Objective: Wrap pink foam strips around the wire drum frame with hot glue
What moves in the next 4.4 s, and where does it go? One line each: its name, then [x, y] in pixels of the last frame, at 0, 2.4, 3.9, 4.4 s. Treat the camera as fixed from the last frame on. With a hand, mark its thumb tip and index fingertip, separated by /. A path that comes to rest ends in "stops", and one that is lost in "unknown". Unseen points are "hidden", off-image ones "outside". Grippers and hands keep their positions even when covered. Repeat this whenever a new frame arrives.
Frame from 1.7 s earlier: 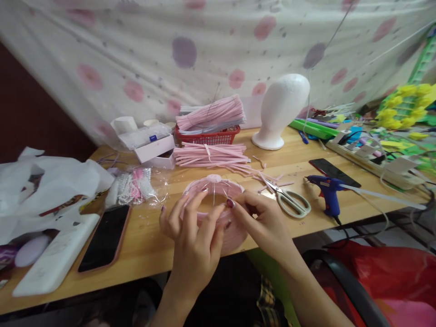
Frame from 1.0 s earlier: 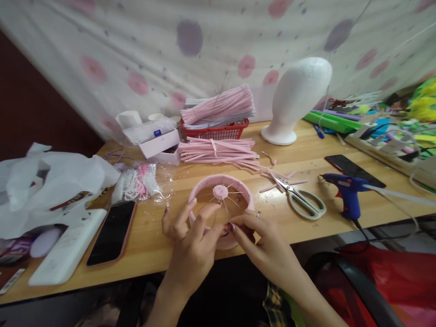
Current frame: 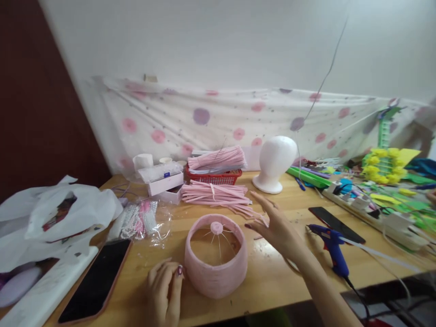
pink foam strip: hidden hidden [252, 302] [250, 290]
left hand: [178, 271]/[183, 274] [180, 271]/[185, 270] [198, 293]/[209, 315] [212, 276]/[212, 273]
right hand: [247, 216]/[247, 198] [231, 155]/[243, 161] [272, 274]/[260, 269] [256, 287]/[246, 294]

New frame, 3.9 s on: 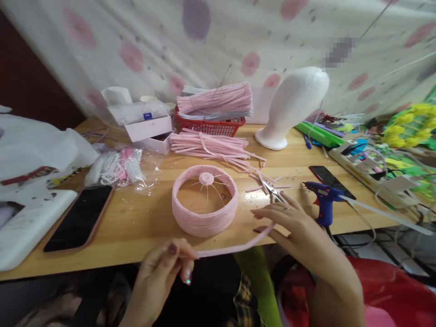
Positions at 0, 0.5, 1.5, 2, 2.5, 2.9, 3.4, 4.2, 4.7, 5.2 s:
pink foam strip: [235, 248] [235, 240] [240, 235] [242, 234] [231, 230] [233, 235] [232, 238] [223, 225] [223, 226] [222, 233]
left hand: [177, 241]/[189, 258] [195, 226]/[196, 223] [205, 224]/[206, 221] [172, 221]/[175, 224] [187, 217]/[190, 206] [188, 210]/[191, 206] [181, 209]/[186, 203] [184, 203]/[185, 196] [186, 208]/[189, 199] [182, 223]/[185, 215]
right hand: [260, 224]/[249, 220] [241, 237]/[230, 241] [236, 234]/[233, 238] [231, 230]/[231, 238] [213, 220]/[215, 232] [211, 225]/[210, 233] [215, 229]/[213, 236] [200, 209]/[201, 222] [198, 218]/[197, 225] [197, 226]/[186, 217]

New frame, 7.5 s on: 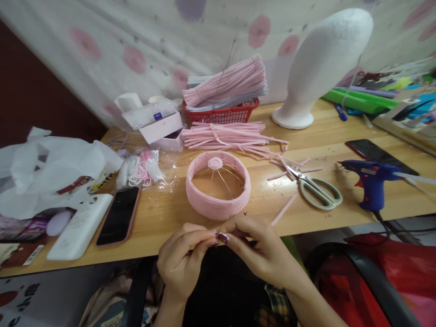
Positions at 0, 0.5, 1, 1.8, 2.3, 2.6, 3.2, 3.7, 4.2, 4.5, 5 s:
pink wrapped wire drum frame: [218, 185] [218, 185] [218, 185] [218, 185] [216, 183] [216, 182] [210, 186] [209, 185] [215, 192] [214, 197] [211, 195]
pink foam strip: [255, 235] [242, 214] [246, 215] [244, 201] [245, 193] [245, 192] [231, 203] [233, 200] [238, 203] [239, 203] [228, 210]
left hand: [212, 233]/[215, 237] [198, 190]/[201, 192] [205, 193]/[209, 202] [209, 197]/[210, 204] [225, 203]/[226, 193] [236, 197]/[241, 203] [213, 204]/[210, 208] [221, 209]/[225, 200] [216, 214]/[220, 219] [213, 219]/[214, 224] [199, 228]/[197, 215]
right hand: [221, 235]/[217, 244] [228, 210]/[226, 216] [232, 211]/[235, 223] [247, 198]/[247, 202] [254, 187]/[247, 192] [258, 185]/[248, 188] [249, 197]/[229, 204] [248, 195]/[227, 203] [258, 193]/[237, 205] [254, 188]/[240, 193] [255, 187]/[241, 196]

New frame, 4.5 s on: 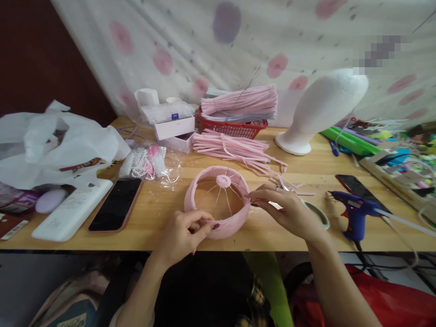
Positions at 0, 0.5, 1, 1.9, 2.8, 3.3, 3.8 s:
pink foam strip: [241, 212] [231, 216] [228, 215] [240, 203] [237, 209] stops
left hand: [213, 223]/[213, 228] [201, 229]/[201, 216] [198, 219]/[203, 216] [213, 239]/[215, 219] [220, 240]/[221, 217] [212, 237]/[218, 217] [203, 233]/[215, 214]
right hand: [257, 200]/[244, 202] [258, 199]/[244, 205] [258, 197]/[241, 204] [251, 192]/[246, 190] [242, 195]/[238, 173] [240, 194]/[237, 171] [239, 195]/[235, 170]

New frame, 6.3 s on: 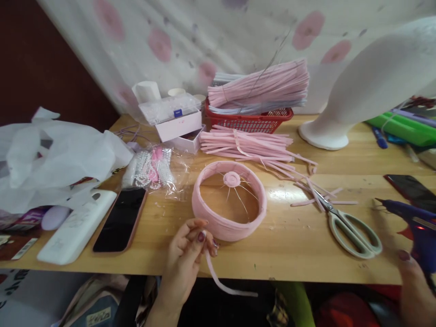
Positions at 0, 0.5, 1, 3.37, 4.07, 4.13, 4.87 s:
pink foam strip: [218, 282] [210, 280] [207, 288] [246, 306] [234, 234] [236, 231] [241, 226]
blue hot glue gun: [419, 229] [373, 236] [246, 256] [416, 222] stops
left hand: [205, 231]/[203, 225] [205, 227]/[207, 225] [207, 233]/[212, 225] [229, 258]/[223, 253] [208, 233]/[206, 219] [211, 234]/[209, 216] [212, 232]/[215, 212]

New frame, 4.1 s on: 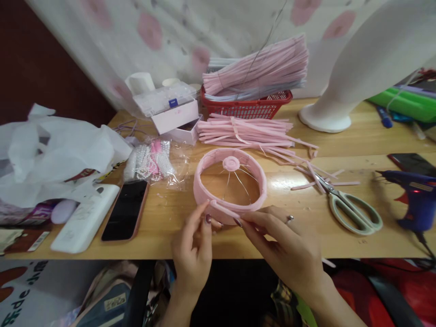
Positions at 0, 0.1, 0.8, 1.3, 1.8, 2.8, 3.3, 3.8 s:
pink foam strip: [235, 216] [236, 214] [242, 210] [245, 211] stops
left hand: [210, 218]/[207, 205] [213, 218]/[211, 202] [213, 216]/[215, 198] [221, 203]/[222, 202] [222, 204]/[221, 206] [221, 206]/[220, 209] [221, 205]/[221, 208] [222, 205]/[223, 212]
right hand: [246, 221]/[242, 220] [245, 218]/[242, 218] [249, 214]/[248, 221] [254, 214]/[253, 219] [259, 214]/[254, 217] stops

